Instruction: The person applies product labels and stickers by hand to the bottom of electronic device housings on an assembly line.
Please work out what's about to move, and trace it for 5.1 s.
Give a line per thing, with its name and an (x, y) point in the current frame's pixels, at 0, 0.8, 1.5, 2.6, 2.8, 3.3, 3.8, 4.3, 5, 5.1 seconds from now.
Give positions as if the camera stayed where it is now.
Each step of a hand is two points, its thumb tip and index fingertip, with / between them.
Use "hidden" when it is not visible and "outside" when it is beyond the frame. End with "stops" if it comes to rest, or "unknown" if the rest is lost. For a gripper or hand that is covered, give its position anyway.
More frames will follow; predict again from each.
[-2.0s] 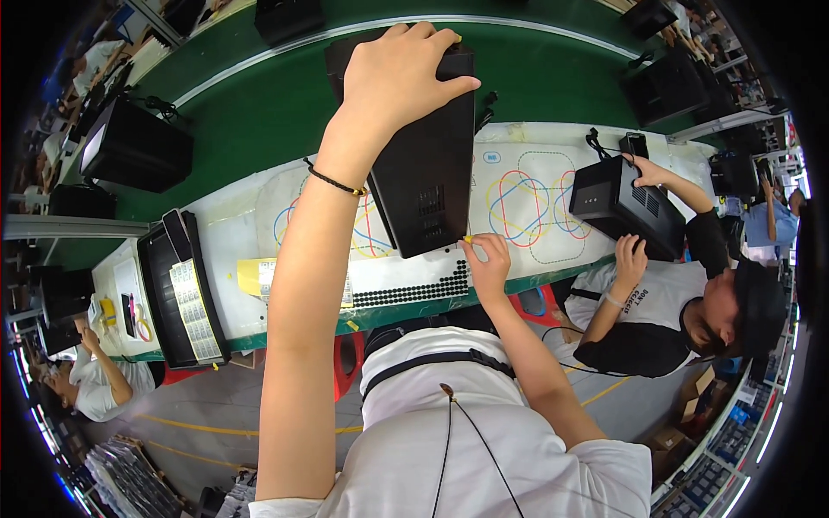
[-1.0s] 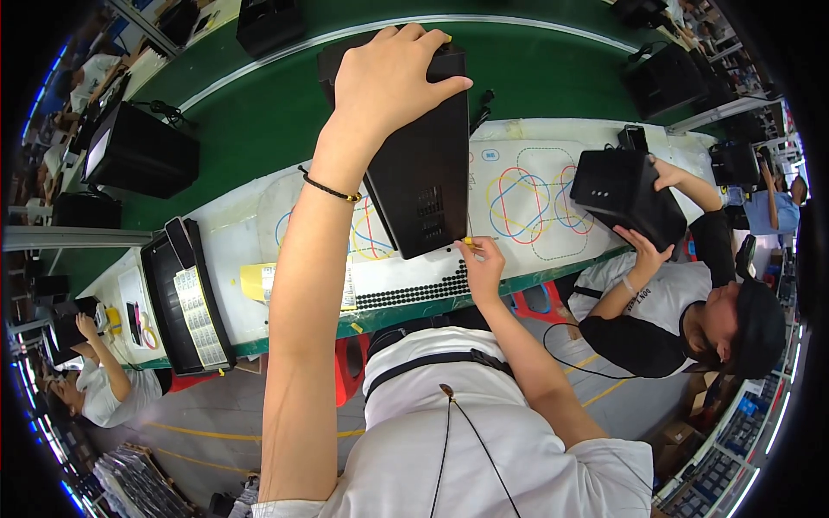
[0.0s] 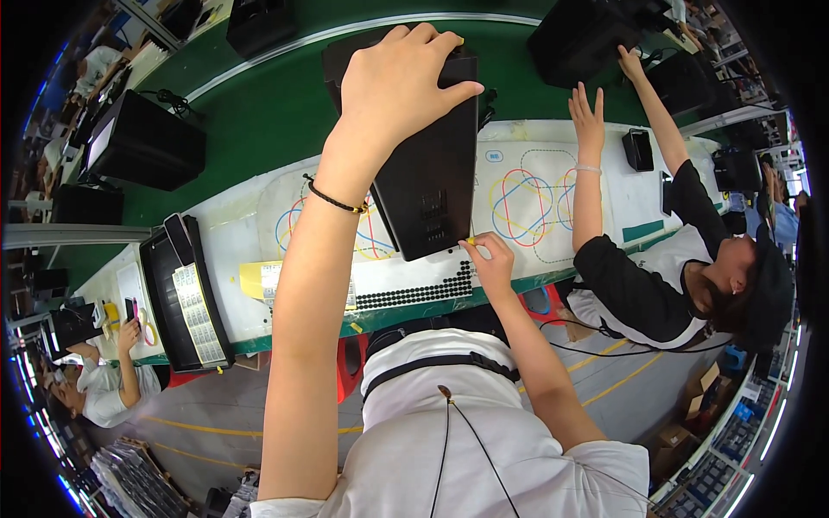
black device housing: (420, 162) (419, 168) (419, 164) (423, 158) (424, 156) (425, 143) (417, 190) (417, 204) stops
left hand: (471, 87)/(450, 44) (471, 93)/(450, 50) (470, 89)/(450, 48) (472, 83)/(453, 47) (474, 82)/(456, 46) (488, 121)/(484, 76) (490, 282)/(496, 269) (455, 291)/(460, 276) (469, 277)/(468, 270) (471, 275)/(466, 274)
right hand: (463, 244)/(475, 246) (468, 251)/(474, 249) (467, 245)/(472, 243) (472, 238)/(477, 227) (470, 237)/(476, 226) (453, 250)/(463, 243) (471, 270)/(467, 262) (507, 238)/(511, 233) (472, 112)/(479, 102) (469, 115)/(475, 105)

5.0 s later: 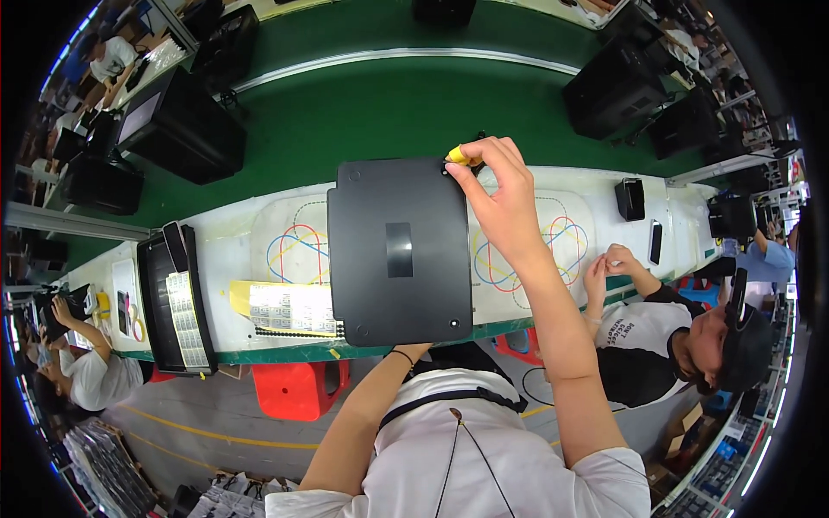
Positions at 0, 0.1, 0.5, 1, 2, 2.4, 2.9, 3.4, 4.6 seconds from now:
black device housing: (400, 250) (400, 250) (400, 250) (400, 250) (388, 257) (389, 257) (388, 255) (387, 254) (417, 240)
yellow-backed sheet of silver labels: (286, 307) (286, 307) (286, 307) (286, 307) (286, 307) (286, 307) (286, 307) (286, 307) (305, 288)
left hand: (448, 317)/(448, 310) (450, 316)/(445, 314) (440, 319)/(434, 313) (418, 360)/(432, 343) (341, 344)/(351, 324) (354, 363)/(365, 346) (434, 332)/(442, 326) (436, 359)/(455, 360) (262, 301)/(251, 309)
right hand: (451, 170)/(459, 160) (448, 171)/(455, 162) (447, 186)/(450, 182) (350, 180)/(356, 171) (358, 202)/(350, 182) (358, 203)/(353, 182) unknown

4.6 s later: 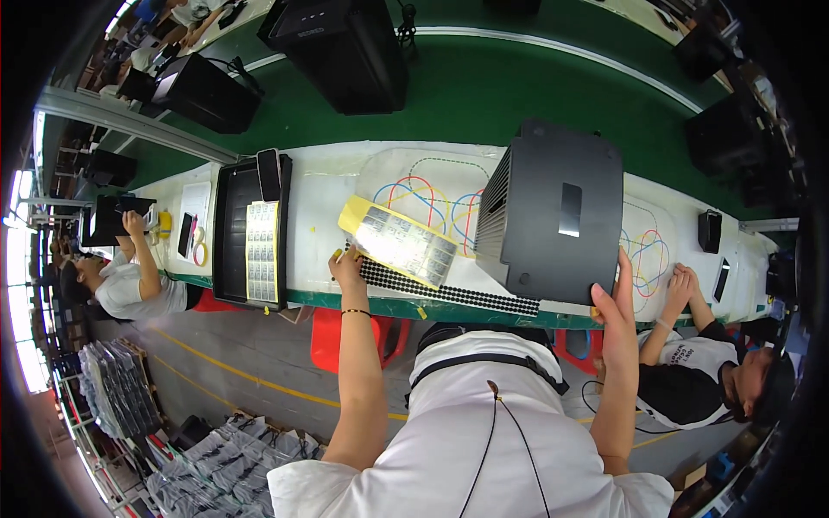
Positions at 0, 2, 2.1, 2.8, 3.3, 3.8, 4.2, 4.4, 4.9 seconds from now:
yellow-backed sheet of silver labels: (399, 242) (451, 297) (458, 334) (414, 260) (423, 253) (413, 243) (415, 239) (410, 240) (425, 234)
silver product label: hidden hidden (473, 314) (576, 230) (563, 224) (563, 223) (565, 223) (560, 227) (565, 216)
left hand: (353, 245)/(337, 252) (461, 332)/(463, 322) (462, 333)/(467, 323) (391, 245)/(388, 238) (392, 238)/(391, 230) (384, 230)/(382, 222) (382, 227)/(380, 221) (381, 227)/(379, 222) (395, 222)/(397, 215)
right hand: (595, 288)/(613, 247) (484, 321)/(484, 330) (481, 320)/(477, 328) (591, 219)/(589, 200) (561, 207)/(560, 175) (564, 204)/(563, 174) (564, 203)/(563, 176) (560, 211)/(561, 175) (616, 208)/(604, 200)

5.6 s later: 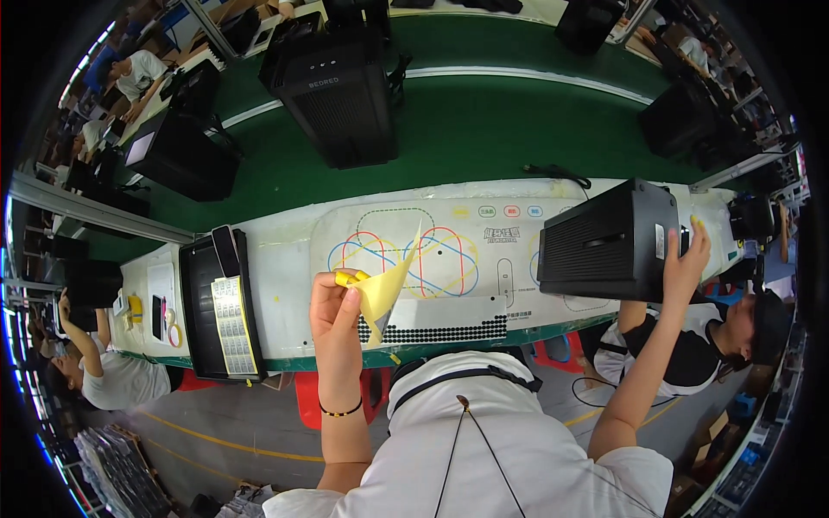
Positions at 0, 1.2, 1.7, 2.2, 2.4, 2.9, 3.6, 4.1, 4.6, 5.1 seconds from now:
yellow-backed sheet of silver labels: (385, 287) (450, 352) (461, 364) (467, 350) (471, 349) (472, 343) (451, 354) (423, 351) (414, 329) (373, 313)
left hand: (353, 289)/(350, 283) (442, 339)/(440, 318) (459, 356)/(452, 357) (456, 348)/(463, 339) (447, 348)/(459, 340) (435, 341)/(434, 329) (435, 337)/(437, 330) (416, 324)/(417, 321) (401, 306)/(403, 304) (341, 293)/(342, 291)
right hand: (677, 232)/(687, 225) (454, 323)/(463, 314) (457, 347)/(460, 331) (472, 321)/(481, 319) (486, 309)/(495, 307) (491, 300)/(498, 295) (472, 323)/(472, 318) (452, 318)/(441, 310) (427, 301)/(420, 294) (456, 165)/(458, 151)

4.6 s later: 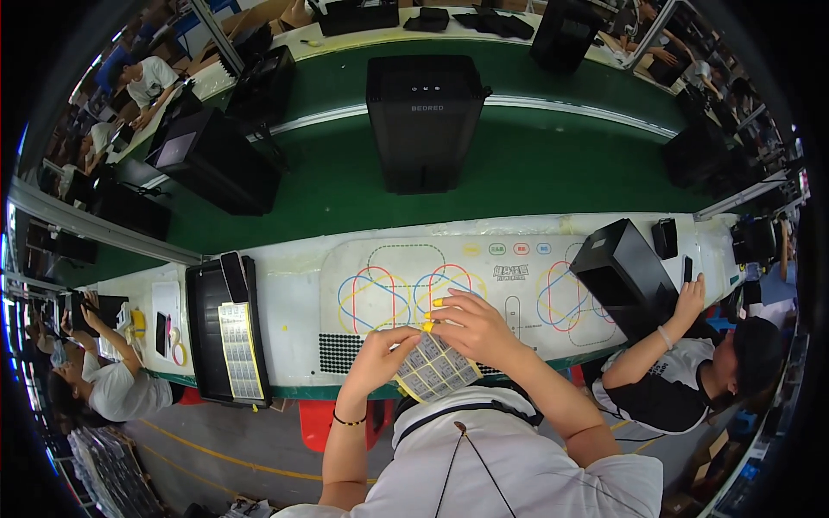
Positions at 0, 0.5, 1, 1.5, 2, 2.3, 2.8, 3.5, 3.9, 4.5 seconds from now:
black device housing: (425, 122) (425, 122) (437, 118) (459, 224) (482, 274) (461, 303) (465, 309) (462, 310) (459, 312) hidden
yellow-backed sheet of silver labels: (437, 366) (387, 346) (373, 345) (348, 345) stops
silver product label: hidden hidden hidden hidden hidden hidden (495, 299) (466, 311) (463, 312) (459, 311)
left hand: (417, 342)/(419, 339) (352, 325)/(352, 323) (356, 292)/(350, 285) (394, 224)/(420, 223) (437, 358)/(411, 273) (438, 393)/(379, 311) (432, 360)/(402, 311) (425, 364)/(404, 325) (424, 365)/(409, 329) unknown
right hand: (444, 337)/(437, 330) (478, 208)/(481, 195) (472, 92)/(520, 84) (536, 213)/(554, 220) (536, 233)/(521, 227) (505, 225)/(520, 204) (511, 290)/(508, 272) (465, 301)/(464, 264) (461, 302)/(456, 269) (455, 305)/(451, 267)

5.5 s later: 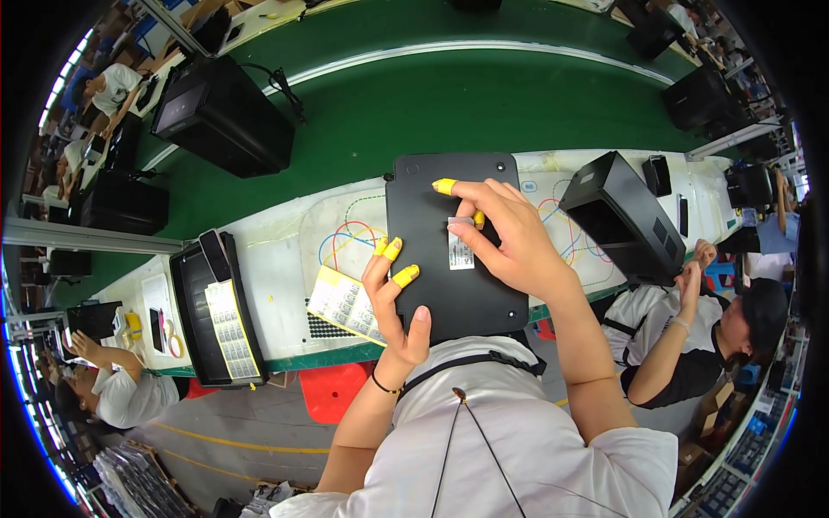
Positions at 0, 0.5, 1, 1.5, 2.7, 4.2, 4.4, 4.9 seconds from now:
right hand: (460, 232)/(447, 192) (483, 154)/(499, 107) (510, 313)/(508, 305) (507, 308)/(505, 300) (543, 192)/(551, 185) (499, 164)/(485, 136) (493, 168)/(485, 133) (485, 170)/(487, 131)

